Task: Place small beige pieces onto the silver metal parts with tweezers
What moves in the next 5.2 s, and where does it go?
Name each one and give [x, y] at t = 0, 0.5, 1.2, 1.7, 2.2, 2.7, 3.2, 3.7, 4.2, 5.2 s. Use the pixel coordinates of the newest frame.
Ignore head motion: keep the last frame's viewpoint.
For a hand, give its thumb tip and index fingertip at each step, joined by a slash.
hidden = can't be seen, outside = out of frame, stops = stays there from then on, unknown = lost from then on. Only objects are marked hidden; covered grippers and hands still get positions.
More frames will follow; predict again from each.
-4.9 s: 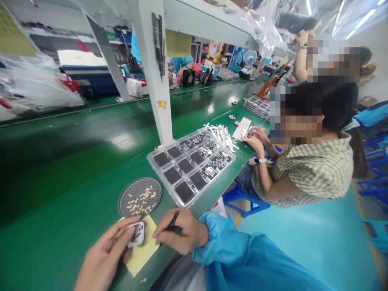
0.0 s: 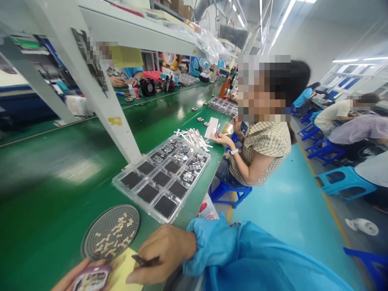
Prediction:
black tweezers: [145, 261] [171, 213] [192, 173] [183, 196] [128, 252] [127, 246] [129, 244] [130, 245] [131, 246] [125, 255]
small silver and purple casing: hidden [98, 283] outside [116, 271] [108, 276] [111, 270] [110, 274] [114, 274] [117, 271] [115, 276]
small silver electronic module: hidden hidden [185, 177] [168, 219] outside [99, 283] [96, 287] [99, 286] [104, 283] hidden
right hand: outside/[149, 265] [181, 188]/[182, 189] [189, 178]/[186, 173] [171, 216]/[170, 208] [105, 285]/[126, 275] [106, 279]/[126, 268] [108, 278]/[127, 266] [109, 278]/[120, 253] [109, 284]/[118, 256] outside/[125, 266]

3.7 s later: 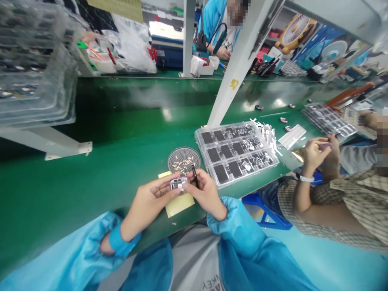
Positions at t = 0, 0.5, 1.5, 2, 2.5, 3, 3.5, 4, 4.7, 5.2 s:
black tweezers: [195, 177] [196, 178] [190, 180] [190, 182] [190, 179] [185, 184] [190, 159] [199, 191] [194, 196] [195, 197]
small silver and purple casing: [178, 184] [180, 185] [179, 187] [175, 187] [176, 188] [171, 187] [159, 168] [109, 118] stops
small silver electronic module: [178, 184] [180, 185] hidden hidden [175, 190] [166, 178] [158, 169] [121, 119] hidden hidden
right hand: [182, 185]/[187, 177] [180, 188]/[186, 177] [178, 200]/[185, 186] [174, 193]/[188, 190] [182, 183]/[182, 183] [179, 189]/[178, 185] [189, 162]/[183, 161] [192, 195]/[189, 204] [186, 200]/[190, 204] [187, 204]/[188, 198]

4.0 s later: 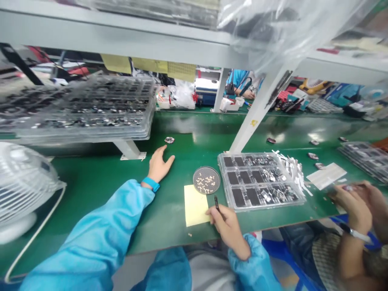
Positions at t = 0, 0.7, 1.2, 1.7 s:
black tweezers: [218, 207] [213, 210] [213, 211] [210, 213]
left hand: [173, 156]/[168, 146] [175, 162]/[174, 156] [176, 175]/[176, 165] [167, 196]/[170, 186]
right hand: [211, 208]/[207, 217] [205, 211]/[207, 218] [207, 214]/[206, 212] [204, 218]/[205, 221]

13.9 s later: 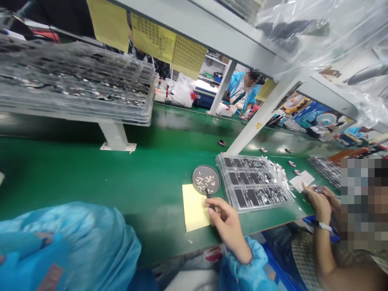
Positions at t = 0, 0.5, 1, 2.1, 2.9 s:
black tweezers: [210, 200] [213, 201] [218, 208] [217, 211] [227, 205]
small silver and purple casing: hidden hidden hidden [196, 179] [182, 180]
right hand: [210, 208]/[205, 202] [209, 210]/[208, 194] [219, 210]/[220, 195] [214, 218]/[219, 224] [223, 205]/[219, 214]

